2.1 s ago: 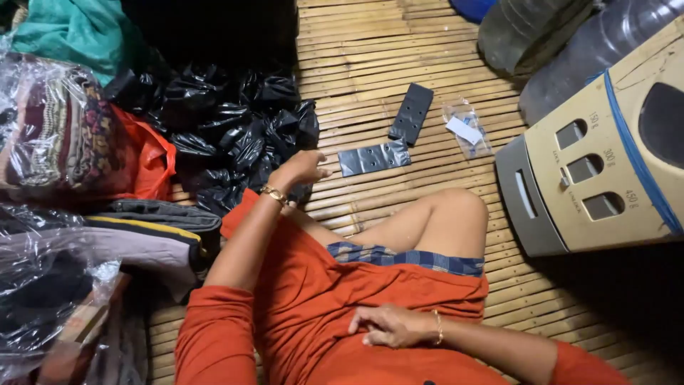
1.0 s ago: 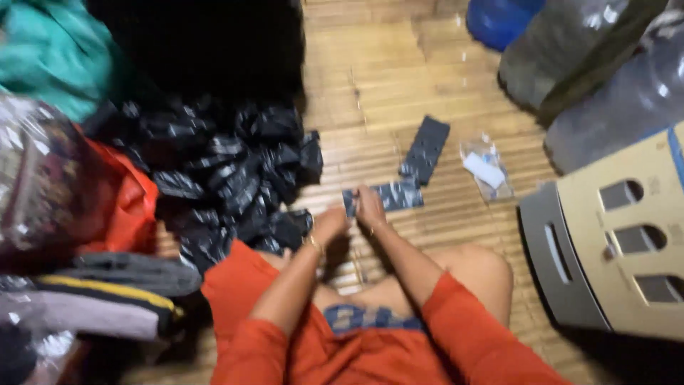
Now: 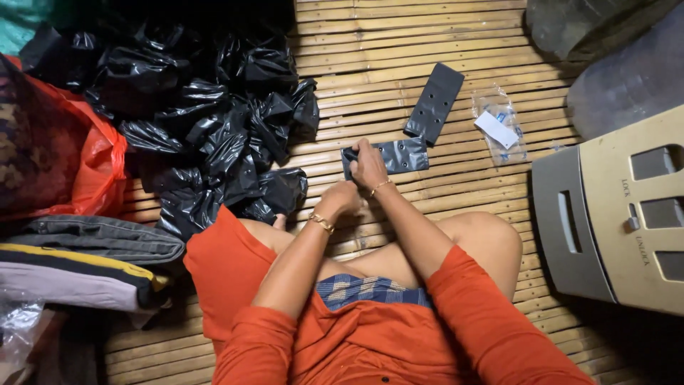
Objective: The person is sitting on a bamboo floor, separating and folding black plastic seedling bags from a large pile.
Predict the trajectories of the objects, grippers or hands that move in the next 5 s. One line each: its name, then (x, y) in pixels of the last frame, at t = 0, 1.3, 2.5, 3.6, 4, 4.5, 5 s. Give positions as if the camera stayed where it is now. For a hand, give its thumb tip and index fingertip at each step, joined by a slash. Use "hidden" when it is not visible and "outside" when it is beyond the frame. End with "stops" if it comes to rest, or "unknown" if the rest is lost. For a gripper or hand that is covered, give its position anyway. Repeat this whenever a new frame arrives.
black plastic seedling bag: (387, 157) (464, 126) (415, 138) (372, 201) (372, 192) (369, 167) (376, 175)
black plastic seedling bag: hidden (378, 151) (413, 204) stops
left hand: (357, 202)/(350, 197) (372, 190)/(370, 164) (450, 273)/(464, 264) (353, 152)/(362, 166) (355, 154)/(360, 166) (362, 155)/(352, 155) (366, 158)/(367, 167)
right hand: (352, 161)/(356, 148) (494, 115)/(491, 113) (428, 132)/(435, 121) (362, 165)/(372, 179) (364, 150)/(376, 169) (367, 147)/(371, 161) (374, 151)/(387, 166)

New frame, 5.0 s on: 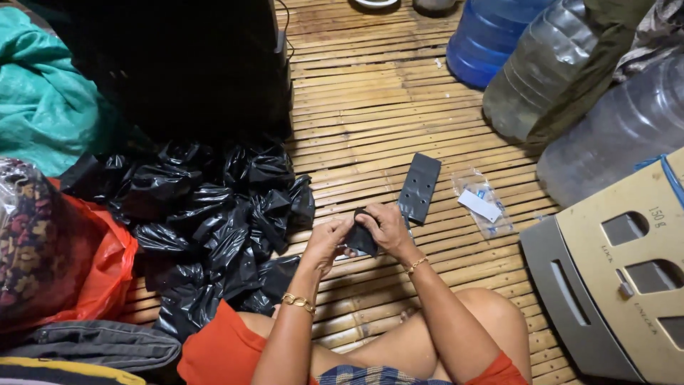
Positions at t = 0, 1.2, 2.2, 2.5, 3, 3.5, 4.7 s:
black plastic seedling bag: (360, 234) (363, 230) (368, 234) (363, 228) (356, 228) (359, 227) (354, 221)
left hand: (353, 221)/(356, 229) (354, 227)/(352, 228) (362, 234)/(353, 229) (359, 228)/(350, 230) (367, 242)/(352, 244) (352, 218)/(343, 232) (342, 231)/(341, 225)
right hand: (356, 213)/(369, 225) (360, 218)/(362, 223) (363, 214)/(365, 222) (360, 212)/(365, 201) (353, 227)/(351, 213) (373, 216)/(369, 203) (346, 234)/(361, 213)

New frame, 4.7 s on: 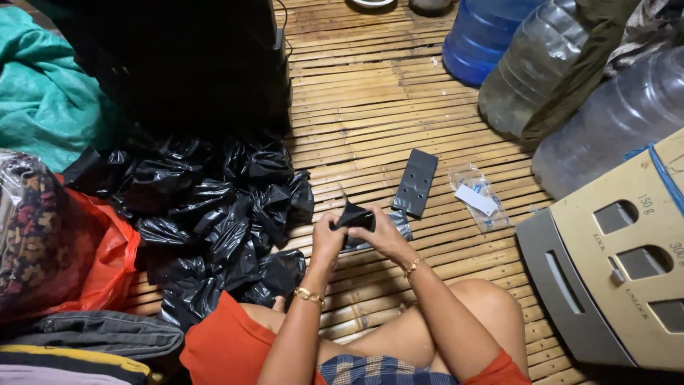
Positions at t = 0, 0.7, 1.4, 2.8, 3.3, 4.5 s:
black plastic seedling bag: (354, 219) (345, 229) (263, 160) (251, 184) stops
black plastic seedling bag: (393, 226) (393, 226) (367, 237) (359, 230) (346, 224) (324, 213)
left hand: (342, 229)/(340, 223) (326, 225)/(328, 218) (253, 191)/(225, 189) (345, 227)/(346, 226) (346, 221)/(343, 223) (311, 204)/(312, 209)
right hand: (346, 232)/(361, 211) (343, 233)/(350, 219) (354, 235)/(359, 218) (364, 214)/(366, 210) (353, 222)/(351, 214) (427, 190)/(428, 191)

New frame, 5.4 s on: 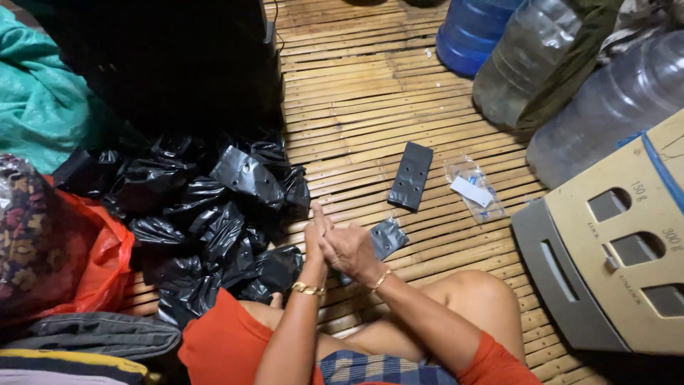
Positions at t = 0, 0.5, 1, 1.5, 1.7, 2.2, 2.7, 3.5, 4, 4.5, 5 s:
black plastic seedling bag: (340, 267) (347, 216) (346, 222) (346, 225) (343, 221) (339, 230) (343, 209) (328, 219) (349, 217) (379, 220) (167, 174)
black plastic seedling bag: (383, 240) (383, 240) (383, 240) (383, 240) (383, 240) (383, 240) (383, 240) (383, 240) (383, 240) (383, 240) (366, 252)
left hand: (314, 206)/(330, 232) (319, 199)/(333, 210) (347, 212)/(343, 213) (351, 223)/(347, 221) (348, 217)/(341, 218) (354, 218)/(347, 219) (354, 223)/(340, 207) (302, 217)/(305, 208) (348, 225)/(342, 214) (379, 244)/(375, 230) (233, 184)/(239, 187)
right hand: (319, 243)/(333, 250) (363, 197)/(362, 204) (360, 201)/(358, 204) (356, 202)/(360, 212) (353, 200)/(356, 195) (351, 205)/(354, 208) (365, 196)/(368, 201) (349, 202)/(346, 200) (377, 206)/(375, 177) (392, 204)/(397, 178) (351, 272)/(340, 232)

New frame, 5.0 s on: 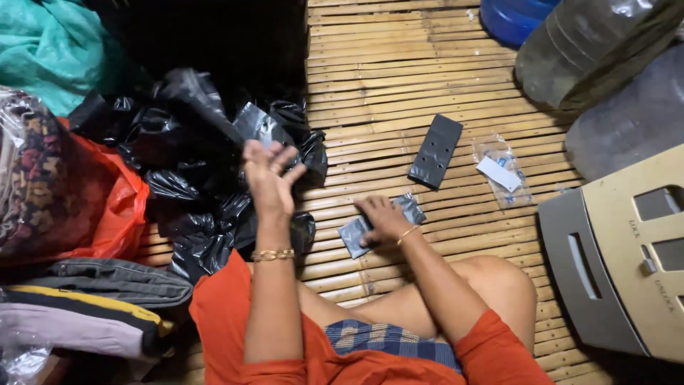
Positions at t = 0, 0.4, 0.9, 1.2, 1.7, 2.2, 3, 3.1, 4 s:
black plastic seedling bag: (201, 105) (169, 228) stops
black plastic seedling bag: (381, 225) (363, 218) (384, 195) (370, 199) (415, 205) (394, 197) (387, 200) (382, 201) (375, 199)
black plastic seedling bag: hidden hidden hidden (406, 175) (460, 172) hidden hidden hidden hidden
left hand: (253, 141)/(258, 145) (344, 195)/(342, 191) (364, 184)/(343, 183) (353, 185)/(348, 184) (391, 199)/(389, 182) (371, 178)/(375, 182) (376, 189)/(369, 191) (375, 186)/(368, 191) (361, 175)/(359, 193)
right hand: (362, 243)/(354, 203) (371, 201)/(369, 200) (387, 170)/(384, 169) (421, 153)/(405, 159) (476, 143)/(471, 150) (391, 172)/(391, 173) (377, 177)/(376, 171) (376, 179)/(373, 168) (367, 187)/(374, 168)

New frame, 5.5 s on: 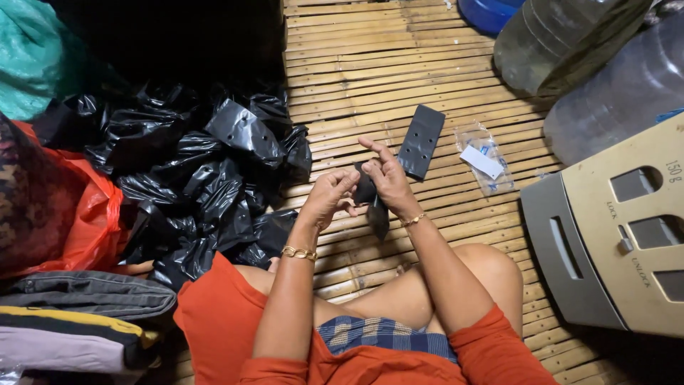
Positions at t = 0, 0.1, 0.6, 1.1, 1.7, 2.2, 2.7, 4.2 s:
black plastic seedling bag: (363, 185) (362, 184) (359, 197) (351, 181) (362, 182) (359, 187) (355, 175) (350, 191)
black plastic seedling bag: (378, 217) (382, 207) (389, 173) hidden hidden hidden (375, 190) hidden
left hand: (359, 172)/(361, 181) (362, 183)/(359, 186) (351, 187)/(339, 196) (356, 188)/(350, 194) (356, 172)/(350, 179) (353, 180)/(352, 181) (339, 169)/(338, 172) (331, 191)/(328, 179)
right hand: (365, 164)/(363, 136) (364, 166)/(363, 138) (348, 182)/(350, 173) (354, 178)/(357, 156) (365, 171)/(371, 143) (360, 177)/(365, 144) (377, 164)/(383, 140) (360, 183)/(363, 154)

